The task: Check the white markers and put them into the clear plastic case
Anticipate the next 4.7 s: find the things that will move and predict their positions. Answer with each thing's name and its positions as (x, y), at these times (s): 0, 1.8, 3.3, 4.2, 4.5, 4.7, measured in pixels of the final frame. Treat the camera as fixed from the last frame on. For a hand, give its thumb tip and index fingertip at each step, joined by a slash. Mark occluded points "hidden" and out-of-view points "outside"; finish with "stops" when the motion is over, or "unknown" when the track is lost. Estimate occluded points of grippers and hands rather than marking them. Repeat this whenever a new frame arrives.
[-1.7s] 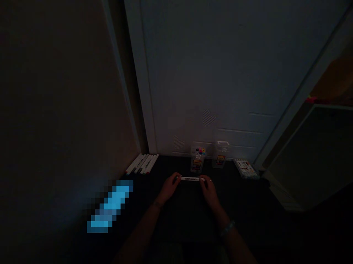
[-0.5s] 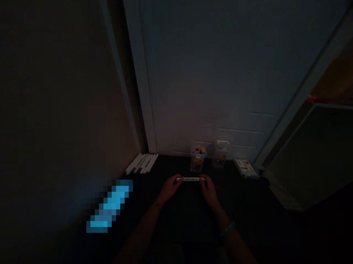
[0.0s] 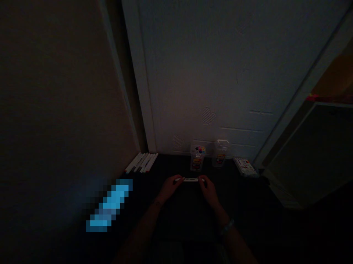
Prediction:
right hand: (201, 179)/(198, 179) (208, 175)/(203, 177) stops

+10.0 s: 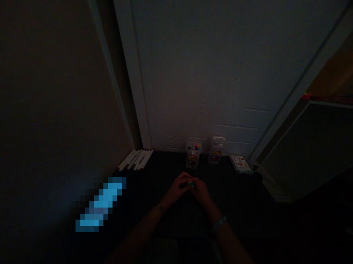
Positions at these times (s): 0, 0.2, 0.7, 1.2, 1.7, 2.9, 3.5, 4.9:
white marker with green end: (191, 184) (188, 182) (189, 182) (187, 177) (190, 184) (188, 174) (190, 181) (191, 184)
left hand: (192, 186)/(196, 181) (191, 184)/(194, 177) (191, 184)/(192, 179) (187, 180)/(191, 175) (191, 187)/(194, 184) (179, 174)/(180, 172) (187, 185)/(188, 179) (187, 186)/(188, 183)
right hand: (189, 186)/(186, 181) (188, 186)/(186, 179) (188, 185)/(185, 178) (184, 189)/(182, 182) (188, 188)/(187, 180) (197, 176)/(197, 174) (190, 183)/(188, 177) (190, 185)/(186, 183)

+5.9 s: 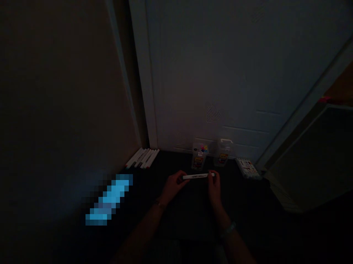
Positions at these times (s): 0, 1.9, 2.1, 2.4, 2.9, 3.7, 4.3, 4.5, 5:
clear plastic case filled with markers: (199, 157) (199, 157) (199, 157) (198, 159) (199, 166) stops
left hand: (189, 181)/(188, 177) (188, 180)/(189, 178) (188, 180)/(189, 176) (194, 175)/(186, 162) (198, 177)/(195, 163) (201, 181)/(198, 165) stops
right hand: (211, 174)/(210, 171) (209, 143)/(207, 144) (207, 144)/(204, 147) (207, 145)/(205, 144) (209, 153)/(204, 151) (210, 161)/(210, 151) (204, 171)/(202, 157) (203, 171)/(201, 158) (206, 164)/(203, 158)

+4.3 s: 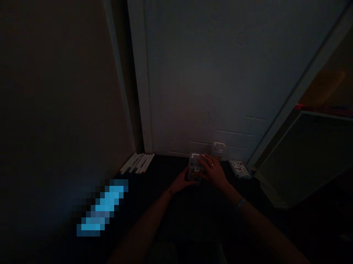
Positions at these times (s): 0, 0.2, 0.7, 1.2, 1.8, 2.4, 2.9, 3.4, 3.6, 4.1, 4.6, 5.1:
left hand: (197, 182)/(194, 167) (197, 182)/(195, 168) (197, 182)/(195, 168) (196, 180)/(193, 169) (190, 171)/(192, 168) (190, 171)/(191, 166) (190, 171)/(191, 165) (188, 172)/(189, 165) (194, 176)/(190, 165) (195, 177)/(190, 165) (191, 176)/(189, 167) (195, 178)/(189, 165)
right hand: (200, 173)/(198, 159) (199, 173)/(197, 160) (201, 166)/(199, 161) (202, 171)/(207, 160) (200, 177)/(201, 166) (201, 177)/(202, 166) (201, 177)/(203, 165) (197, 181)/(202, 167) (204, 178)/(204, 166) (200, 180)/(204, 167) (202, 179)/(202, 167) (198, 182)/(202, 168)

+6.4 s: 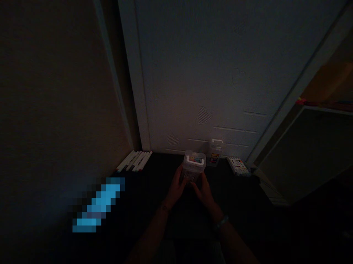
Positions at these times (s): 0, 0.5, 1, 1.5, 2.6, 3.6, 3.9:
clear plastic case filled with markers: (193, 168) (192, 181) (182, 171) (217, 173) (195, 162) (189, 170) (190, 171)
empty clear plastic case with white handle: (215, 153) (215, 153) (215, 153) (215, 153) hidden (226, 152) (226, 151)
left hand: (186, 177)/(182, 165) (192, 184)/(185, 166) (189, 182)/(185, 170) (212, 174)/(214, 162) (197, 169)/(193, 158) (189, 179)/(187, 171) (189, 180)/(186, 170)
right hand: (193, 184)/(200, 169) (196, 182)/(198, 168) (192, 188)/(193, 173) (213, 188)/(222, 172) unknown

